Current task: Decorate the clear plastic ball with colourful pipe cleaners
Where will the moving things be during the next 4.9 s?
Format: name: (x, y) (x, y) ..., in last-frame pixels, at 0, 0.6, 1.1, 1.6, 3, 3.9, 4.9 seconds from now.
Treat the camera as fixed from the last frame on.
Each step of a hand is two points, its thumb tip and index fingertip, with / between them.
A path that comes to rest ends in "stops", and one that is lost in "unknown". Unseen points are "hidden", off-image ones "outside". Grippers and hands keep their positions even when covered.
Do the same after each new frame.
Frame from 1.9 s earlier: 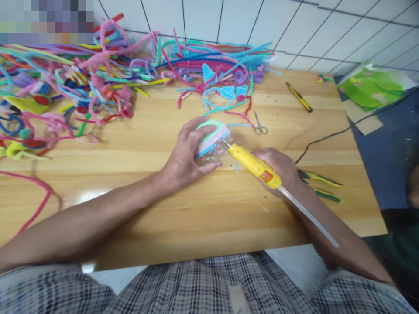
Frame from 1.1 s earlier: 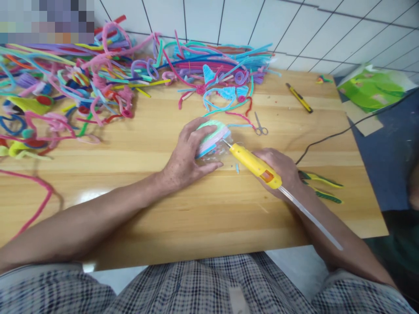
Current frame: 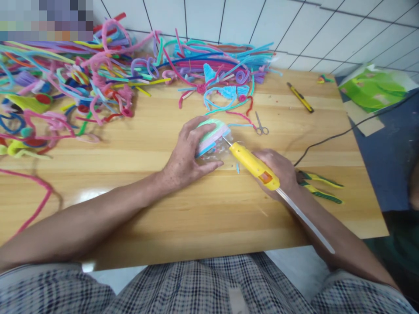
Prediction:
yellow hot glue gun: (255, 166) (251, 168) (249, 169) (247, 170) (248, 170) (247, 171) (252, 168)
right hand: (248, 165)/(240, 159) (248, 168)/(239, 160) (245, 170)/(237, 161) (248, 174)/(238, 162) (248, 169)/(242, 158) (246, 173)/(239, 159) (245, 169)/(241, 160)

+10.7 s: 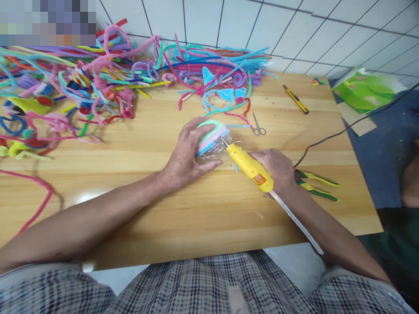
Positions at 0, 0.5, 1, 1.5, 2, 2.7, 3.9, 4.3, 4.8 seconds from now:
yellow hot glue gun: (251, 167) (262, 160) (301, 120) (296, 122) stops
short blue pipe cleaner piece: (236, 168) (236, 168) (236, 168) (236, 168) (233, 167) (222, 152) (220, 152) (220, 153) (218, 155)
left hand: (221, 163)/(216, 127) (221, 164)/(215, 126) (220, 167)/(214, 129) (221, 166)/(212, 127) (222, 163)/(216, 127) (217, 162)/(219, 132) (219, 167)/(225, 136) stops
right hand: (244, 167)/(239, 158) (251, 159)/(250, 151) (291, 127)/(291, 127) (282, 148)/(284, 146) (241, 171)/(241, 173) (226, 149)/(231, 151) (224, 150)/(230, 148) (222, 150)/(231, 148) (220, 155)/(231, 150)

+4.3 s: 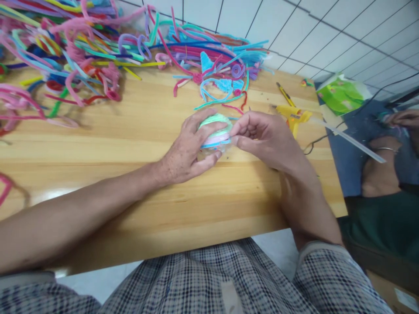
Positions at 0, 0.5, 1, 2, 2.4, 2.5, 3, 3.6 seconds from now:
left hand: (218, 154)/(229, 127) (219, 154)/(228, 128) (219, 155)/(229, 128) (220, 146)/(228, 128) (220, 143)/(223, 125) (220, 142)/(223, 125) (216, 139)/(220, 125) (218, 140)/(219, 123)
right hand: (225, 141)/(233, 139) (223, 145)/(233, 141) (222, 143)/(233, 140) (219, 141)/(230, 137) (222, 136)/(232, 130) (219, 138)/(230, 131) (215, 137)/(230, 130) (212, 133)/(228, 130)

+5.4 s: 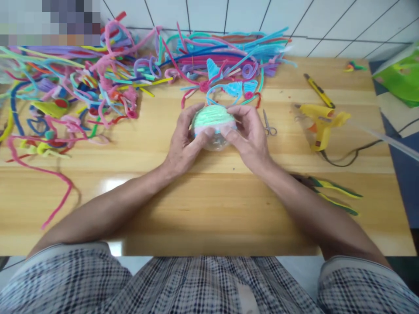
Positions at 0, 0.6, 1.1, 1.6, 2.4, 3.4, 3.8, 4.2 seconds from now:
right hand: (216, 129)/(228, 115) (225, 129)/(228, 110) (226, 131)/(232, 107) (220, 133)/(224, 108) (220, 133)/(224, 110) (246, 115)/(239, 101) (247, 113)/(237, 93) (249, 107)/(249, 101)

